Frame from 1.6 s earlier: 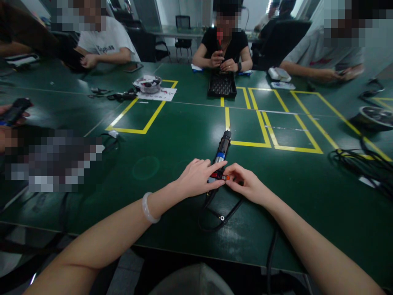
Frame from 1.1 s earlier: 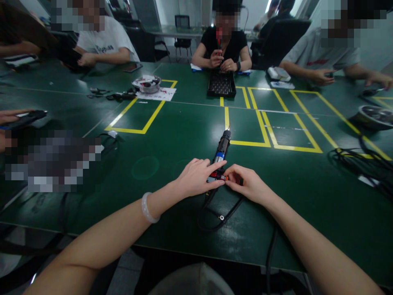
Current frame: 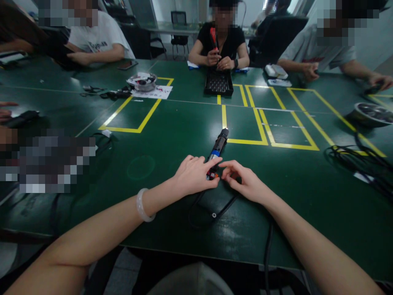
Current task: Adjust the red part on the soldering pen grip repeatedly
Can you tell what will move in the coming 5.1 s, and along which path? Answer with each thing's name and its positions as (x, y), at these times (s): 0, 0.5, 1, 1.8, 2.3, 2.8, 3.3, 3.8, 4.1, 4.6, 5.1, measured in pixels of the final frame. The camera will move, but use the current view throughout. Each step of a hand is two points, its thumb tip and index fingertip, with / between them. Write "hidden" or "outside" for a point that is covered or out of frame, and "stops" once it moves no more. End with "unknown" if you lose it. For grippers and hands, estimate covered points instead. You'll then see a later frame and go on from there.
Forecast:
black corded soldering pen with blue label and red part: (215, 154) (177, 134) (130, 115) (134, 118) (175, 137) (212, 154) (214, 156) stops
left hand: (217, 178)/(220, 158) (181, 151)/(180, 135) (141, 126)/(134, 117) (144, 128)/(140, 121) (182, 152)/(180, 140) (215, 176)/(217, 157) (216, 188)/(220, 161) (215, 186)/(220, 161) stops
right hand: (229, 180)/(219, 168) (234, 168)/(229, 160) (231, 170)/(225, 163) (228, 172)/(222, 165) (226, 175)/(218, 168) (221, 178)/(211, 172) (217, 178)/(221, 179) (219, 176)/(222, 179) (218, 179)/(219, 177) (218, 184)/(216, 183) (220, 184)/(217, 184)

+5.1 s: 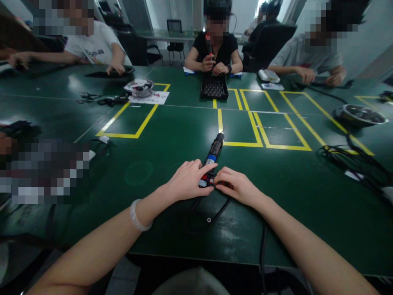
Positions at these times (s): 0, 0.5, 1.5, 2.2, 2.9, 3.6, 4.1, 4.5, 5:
black corded soldering pen with blue label and red part: (211, 159) (211, 158) (197, 149) (131, 118) (132, 120) (204, 155) (210, 157) stops
left hand: (211, 187)/(216, 164) (211, 187)/(216, 164) (199, 170)/(201, 152) (141, 129)/(133, 121) (140, 129)/(134, 123) (209, 178)/(210, 164) (216, 187)/(217, 164) (216, 186)/(216, 164) (218, 188)/(216, 164)
right hand: (218, 186)/(214, 186) (218, 184)/(214, 185) (223, 178)/(218, 176) (222, 178)/(216, 177) (219, 179)/(214, 180) (217, 181)/(209, 173) (217, 180)/(215, 180) (216, 177)/(220, 181) (217, 178)/(220, 180)

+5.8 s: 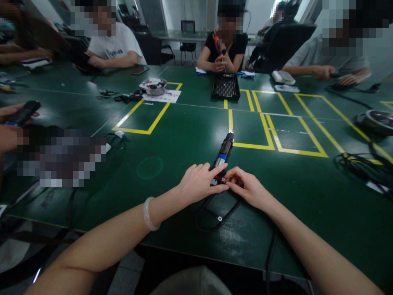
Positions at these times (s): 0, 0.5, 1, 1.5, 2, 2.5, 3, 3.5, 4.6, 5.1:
black corded soldering pen with blue label and red part: (221, 158) (222, 159) (222, 159) (219, 156) (171, 129) (140, 116) (141, 115) (160, 128) (213, 157) (214, 157)
left hand: (227, 188)/(225, 164) (228, 189)/(228, 164) (228, 187)/(228, 164) (219, 180)/(223, 161) (177, 142)/(173, 129) (150, 121)/(142, 117) (152, 123)/(143, 116) (168, 138)/(164, 131) (218, 183)/(221, 165) (224, 193)/(222, 164)
right hand: (228, 184)/(226, 181) (226, 185)/(228, 184) (230, 185)/(227, 181) (235, 178)/(230, 173) (239, 174)/(234, 173) (236, 176)/(231, 175) (235, 175)/(230, 175) (234, 175)/(229, 175) (219, 183)/(216, 177) (224, 177)/(224, 178)

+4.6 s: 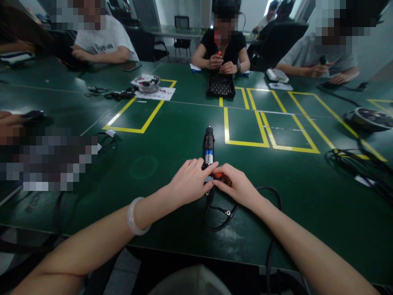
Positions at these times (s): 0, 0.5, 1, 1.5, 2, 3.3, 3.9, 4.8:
left hand: (213, 181)/(217, 163) (220, 191)/(218, 162) (214, 189)/(219, 168) (214, 181)/(216, 174) (211, 174)/(215, 174) (212, 174)/(215, 174) (212, 179)/(216, 164) (213, 181)/(217, 163)
right hand: (215, 182)/(212, 175) (219, 175)/(219, 176) (219, 172)/(222, 178) (219, 172)/(220, 176) (220, 170)/(222, 177) (221, 168)/(222, 176) (222, 176)/(220, 174) (220, 184)/(217, 177)

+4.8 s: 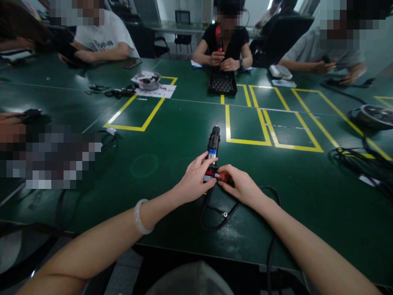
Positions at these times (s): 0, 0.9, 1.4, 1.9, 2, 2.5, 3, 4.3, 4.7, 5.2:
black corded soldering pen with blue label and red part: (212, 154) (209, 152) (182, 135) (143, 115) (138, 114) (135, 114) (149, 123) (214, 154) stops
left hand: (214, 179)/(218, 161) (216, 175)/(214, 167) (191, 153)/(187, 147) (153, 127)/(148, 123) (151, 125)/(146, 122) (148, 126)/(142, 117) (159, 134)/(157, 131) (217, 180)/(218, 162) stops
right hand: (221, 182)/(218, 176) (222, 186)/(215, 167) (235, 170)/(229, 158) (232, 172)/(225, 167) (232, 173)/(225, 168) (229, 175)/(222, 170) (228, 174)/(221, 170) (221, 178)/(217, 176) (223, 170)/(224, 176) (221, 180)/(220, 179)

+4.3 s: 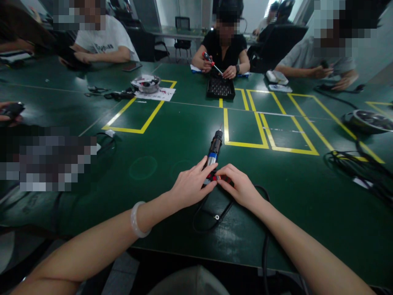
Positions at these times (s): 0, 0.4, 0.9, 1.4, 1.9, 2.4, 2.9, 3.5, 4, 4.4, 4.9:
black corded soldering pen with blue label and red part: (212, 157) (212, 157) (212, 157) (212, 157) (212, 157) (211, 157) (202, 151) (151, 123) (135, 116) (137, 117) (171, 136)
left hand: (216, 182)/(217, 165) (214, 184)/(217, 165) (214, 184)/(217, 166) (215, 184)/(217, 166) (214, 185)/(218, 167) (217, 182)/(217, 171) (206, 173)/(205, 165) (160, 136)/(157, 131) (148, 127)/(143, 120) (149, 131)/(144, 122) (180, 150)/(178, 144)
right hand: (219, 180)/(215, 178) (221, 172)/(222, 179) (219, 183)/(218, 181) (220, 182)/(219, 181) (220, 184)/(216, 176) (221, 188)/(213, 173) (230, 176)/(223, 167) (229, 176)/(222, 167) (226, 177)/(220, 170) (225, 178)/(218, 171) (224, 178)/(216, 170)

